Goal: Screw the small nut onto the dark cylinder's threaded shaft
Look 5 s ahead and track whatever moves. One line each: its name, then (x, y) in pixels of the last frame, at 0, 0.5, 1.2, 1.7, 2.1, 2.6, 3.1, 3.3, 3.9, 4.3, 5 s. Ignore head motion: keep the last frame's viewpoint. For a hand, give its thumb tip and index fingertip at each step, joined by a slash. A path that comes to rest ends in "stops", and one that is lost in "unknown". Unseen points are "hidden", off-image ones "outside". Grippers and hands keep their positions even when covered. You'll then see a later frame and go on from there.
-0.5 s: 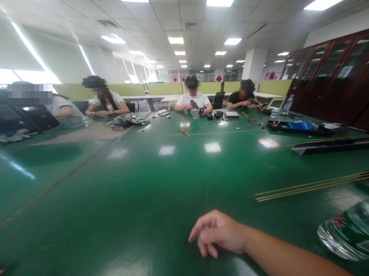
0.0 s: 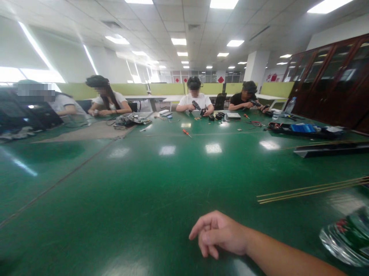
dark cylinder with threaded shaft: hidden (124, 187) (194, 219) (193, 217) (194, 219) (195, 220) (195, 219) (195, 219) (194, 218) stops
right hand: (202, 243)/(191, 243) (201, 237)/(192, 227) (210, 224)/(201, 209) (208, 225)/(200, 217) (207, 227)/(201, 215) (204, 225)/(205, 223) (204, 224)/(205, 223) (204, 224)/(205, 222) (204, 224)/(205, 222) (204, 223)/(205, 222) (205, 221)/(207, 220)

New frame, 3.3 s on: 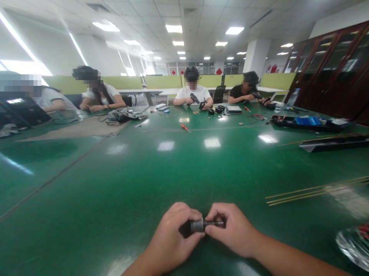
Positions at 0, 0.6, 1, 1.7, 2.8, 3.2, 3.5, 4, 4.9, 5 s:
dark cylinder with threaded shaft: (198, 226) (197, 225) (197, 225) (196, 224) (195, 222) (194, 221) (194, 220) (192, 218) (191, 215) (190, 215)
left hand: (200, 233)/(201, 224) (200, 232)/(200, 223) (199, 231)/(199, 224) (199, 229)/(198, 222) (197, 227)/(197, 220) (196, 226)/(196, 219) (196, 226)/(196, 218) (195, 224)/(195, 215) (194, 222)/(192, 212) (194, 221)/(192, 211)
right hand: (208, 230)/(209, 229) (208, 231)/(209, 228) (209, 229)/(209, 228) (209, 228)/(211, 226) (210, 225)/(211, 224) (210, 223)/(212, 222) (209, 222)/(212, 221) (210, 221)/(212, 219) (210, 215)/(213, 216) (211, 215)/(213, 215)

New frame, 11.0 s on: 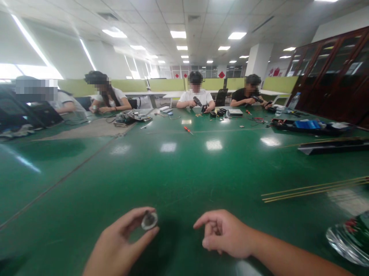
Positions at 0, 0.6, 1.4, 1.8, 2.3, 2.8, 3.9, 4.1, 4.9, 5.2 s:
dark cylinder with threaded shaft: (149, 221) (201, 211) (201, 211) (201, 212) (201, 212) (200, 211) (199, 209) (198, 209) (197, 207) (197, 206)
left hand: (158, 226)/(153, 212) (203, 219)/(204, 207) (202, 218)/(204, 207) (203, 219)/(205, 207) (202, 220)/(204, 207) (201, 220)/(203, 207) (200, 216)/(201, 203) (199, 217)/(201, 204) (198, 214)/(200, 202) (197, 213)/(199, 200)
right hand: (202, 249)/(194, 231) (211, 222)/(207, 204) (208, 218)/(209, 212) (209, 218)/(210, 214) (210, 218)/(212, 214) (211, 217)/(213, 214) (210, 215)/(213, 212) (210, 214)/(213, 211) (210, 210)/(214, 209) (211, 210)/(214, 209)

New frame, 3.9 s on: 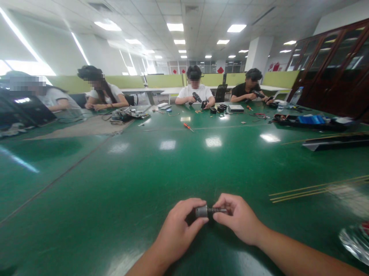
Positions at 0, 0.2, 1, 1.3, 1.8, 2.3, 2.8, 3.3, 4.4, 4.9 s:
dark cylinder with threaded shaft: (202, 212) (202, 212) (200, 209) (200, 208) (198, 206) (197, 206) (196, 205) (196, 205) (122, 209) hidden
left hand: (203, 219)/(205, 205) (203, 220)/(204, 205) (201, 217)/(203, 204) (200, 216)/(202, 202) (199, 213)/(201, 201) (199, 213)/(200, 201) (199, 212)/(200, 200) (198, 212)/(200, 200) (134, 213)/(129, 203) unknown
right hand: (215, 217)/(218, 214) (215, 217)/(217, 213) (215, 212)/(219, 211) (215, 212)/(219, 211) (217, 210)/(221, 208) (218, 210)/(221, 208) (219, 209)/(223, 207) (219, 208)/(223, 207) (210, 209)/(213, 215) (210, 210)/(212, 213)

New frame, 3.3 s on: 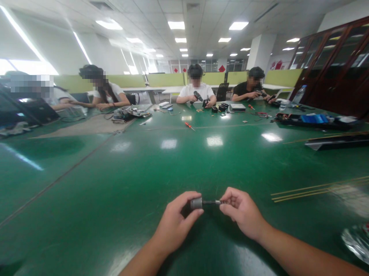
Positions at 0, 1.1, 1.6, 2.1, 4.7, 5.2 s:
dark cylinder with threaded shaft: (197, 203) (123, 206) hidden hidden hidden hidden
dark cylinder with threaded shaft: hidden hidden hidden hidden (121, 210) (196, 203)
small metal nut: (218, 202) hidden hidden (205, 243) hidden hidden
left hand: (199, 210)/(201, 199) (135, 211)/(130, 201) unknown
right hand: (220, 207)/(224, 206) (211, 208)/(214, 213) (211, 209)/(213, 212) (208, 249)/(200, 242) (209, 211)/(211, 208) (220, 206)/(213, 183)

